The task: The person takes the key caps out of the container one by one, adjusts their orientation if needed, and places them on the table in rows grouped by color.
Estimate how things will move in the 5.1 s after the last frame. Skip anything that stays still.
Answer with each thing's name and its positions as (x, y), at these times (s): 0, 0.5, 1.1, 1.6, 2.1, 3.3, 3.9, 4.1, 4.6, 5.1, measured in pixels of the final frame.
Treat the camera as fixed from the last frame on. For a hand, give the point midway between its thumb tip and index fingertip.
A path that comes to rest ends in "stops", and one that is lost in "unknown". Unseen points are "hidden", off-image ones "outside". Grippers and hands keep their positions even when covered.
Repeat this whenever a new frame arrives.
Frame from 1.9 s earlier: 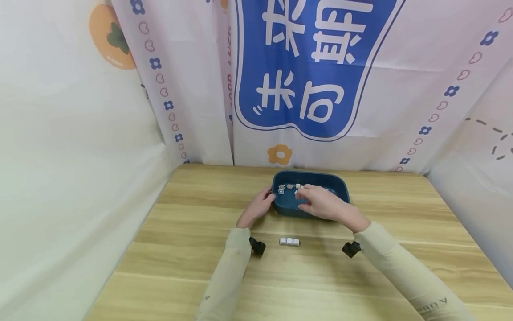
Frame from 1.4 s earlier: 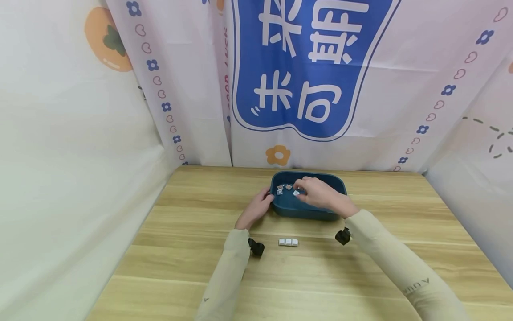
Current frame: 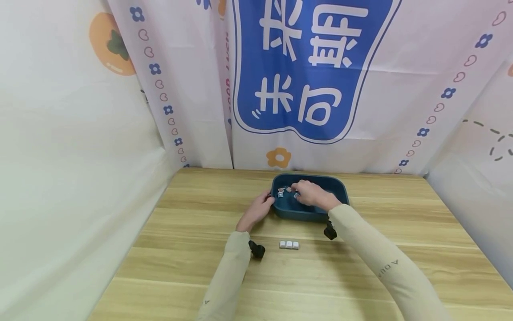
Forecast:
white key cap: (296, 195) (296, 195) (295, 196) (294, 194) (295, 191) (298, 190) (301, 194) (302, 195) (307, 199) (307, 207)
right hand: (286, 194) (286, 195) (286, 195) (285, 195) (286, 191) (289, 191) (292, 196) (293, 197) (296, 202) (297, 209)

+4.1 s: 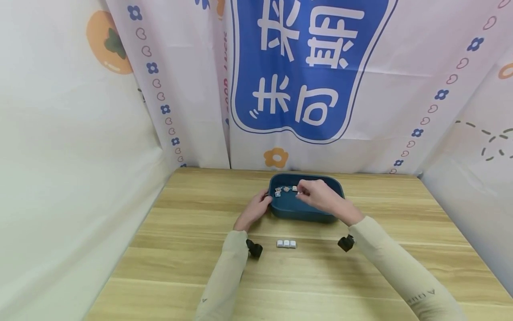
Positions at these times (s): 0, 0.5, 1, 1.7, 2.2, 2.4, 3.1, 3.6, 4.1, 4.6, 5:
white key cap: (300, 194) (304, 198) (305, 206) (304, 219) (301, 233) (301, 235) (300, 241) stops
right hand: (290, 196) (293, 201) (295, 208) (295, 222) (292, 234) (292, 236) (291, 242) (290, 245) (289, 243) (291, 224) (288, 212)

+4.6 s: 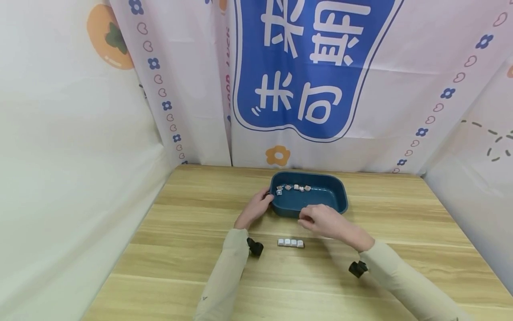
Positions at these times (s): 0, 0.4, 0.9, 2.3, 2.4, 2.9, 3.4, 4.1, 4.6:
right hand: (293, 223) (290, 211) (286, 203) (276, 194) (275, 193) (273, 193) stops

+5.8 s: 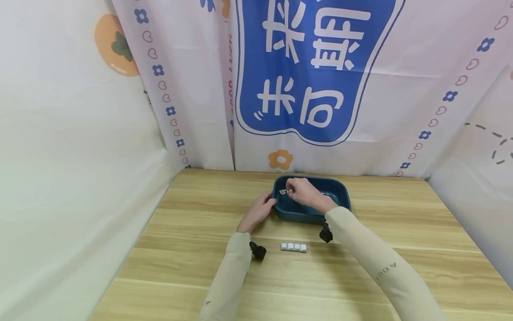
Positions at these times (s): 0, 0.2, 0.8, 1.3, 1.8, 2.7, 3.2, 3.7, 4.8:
white key cap: (289, 191) (292, 190) (298, 190) (301, 195) (304, 204) (312, 221) (313, 230) (312, 236) (309, 246)
right hand: (280, 192) (281, 191) (286, 190) (289, 197) (292, 206) (300, 223) (301, 232) (302, 238) (299, 247)

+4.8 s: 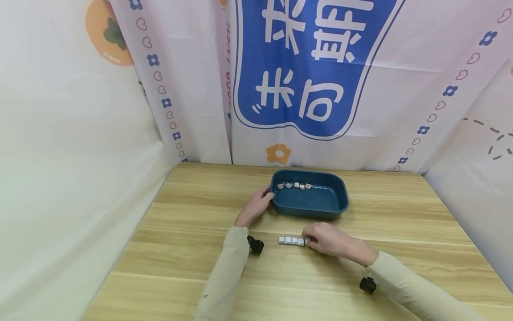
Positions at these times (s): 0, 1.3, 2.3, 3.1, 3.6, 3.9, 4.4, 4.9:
right hand: (297, 242) (296, 227) (298, 199) (289, 189) (285, 186) (283, 186) (280, 187) (276, 187)

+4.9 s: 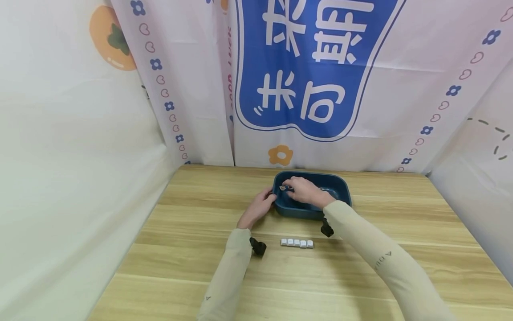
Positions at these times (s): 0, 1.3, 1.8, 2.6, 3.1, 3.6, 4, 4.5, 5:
white key cap: (283, 188) (283, 187) (283, 187) (287, 185) (290, 182) (292, 184) (294, 185) (294, 189) (295, 195)
right hand: (278, 189) (275, 190) (275, 191) (278, 186) (281, 183) (284, 184) (285, 186) (285, 191) (286, 197)

